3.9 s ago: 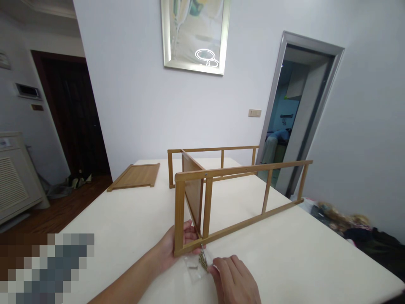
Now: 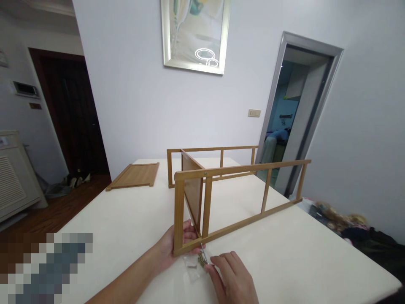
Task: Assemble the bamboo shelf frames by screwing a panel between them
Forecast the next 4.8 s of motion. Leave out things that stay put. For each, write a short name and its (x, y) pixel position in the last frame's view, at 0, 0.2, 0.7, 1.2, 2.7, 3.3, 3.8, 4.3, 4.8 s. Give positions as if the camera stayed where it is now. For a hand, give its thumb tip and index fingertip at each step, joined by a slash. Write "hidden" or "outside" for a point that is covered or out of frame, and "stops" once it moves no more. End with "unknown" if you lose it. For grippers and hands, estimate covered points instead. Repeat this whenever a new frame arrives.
bamboo shelf frames with joined panel: (208, 198) (208, 198) (207, 198) (207, 198) (184, 196) (184, 196) (190, 196) stops
metal hex key: (205, 256) (206, 256) (204, 255) (204, 255) (206, 252) (204, 225) (188, 236) (187, 237) (193, 232)
left hand: (193, 219)/(197, 227) (193, 219)/(197, 228) (193, 218)/(198, 229) (193, 218)/(198, 228) (153, 197)/(162, 214) (158, 198)/(166, 217) (163, 200)/(171, 220) (167, 208)/(170, 216) (191, 231)/(192, 233)
right hand: (212, 263)/(211, 266) (212, 262)/(214, 273) (210, 263)/(213, 277) (208, 264)/(211, 278) (214, 262)/(213, 271) (212, 225)/(211, 231) (194, 237)/(195, 244) (198, 235)/(196, 242) (199, 234)/(196, 239)

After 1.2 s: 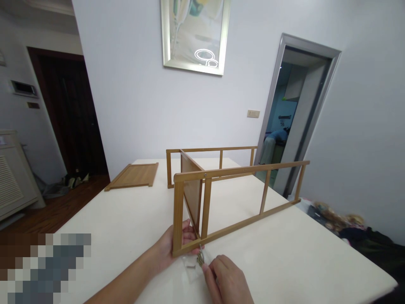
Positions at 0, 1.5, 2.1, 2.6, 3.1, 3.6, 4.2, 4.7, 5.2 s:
bamboo shelf frames with joined panel: (206, 198) (183, 197) (183, 196) (189, 197) stops
metal hex key: (203, 255) (205, 252) (203, 226) (187, 236) (186, 237) (192, 233) (184, 239) stops
left hand: (192, 218)/(197, 229) (152, 197)/(161, 214) (157, 199)/(164, 217) (162, 201)/(170, 220) (166, 208)/(169, 216) (190, 231)/(191, 233) (179, 236)/(181, 232) stops
right hand: (207, 264)/(210, 278) (213, 262)/(212, 272) (211, 226)/(210, 231) (193, 237)/(194, 244) (197, 235)/(195, 242) (198, 234)/(195, 239) (192, 245)/(189, 252) (194, 244)/(189, 254) (192, 245)/(190, 255)

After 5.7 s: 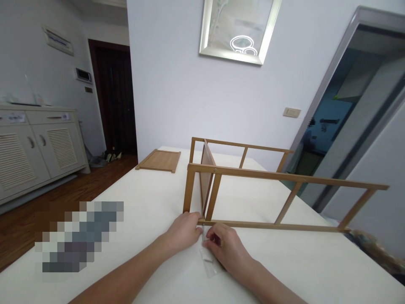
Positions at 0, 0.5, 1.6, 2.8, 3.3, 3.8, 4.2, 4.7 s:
left hand: (198, 228)/(201, 225) (199, 233)/(201, 223) (197, 227)/(200, 227) (198, 220)/(196, 224) stops
right hand: (209, 242)/(207, 242) (209, 238)/(211, 247) (206, 240)/(209, 248) (214, 240)/(213, 247) (210, 239)/(211, 249) (212, 242)/(210, 253) (208, 243)/(205, 249) (211, 244)/(205, 251)

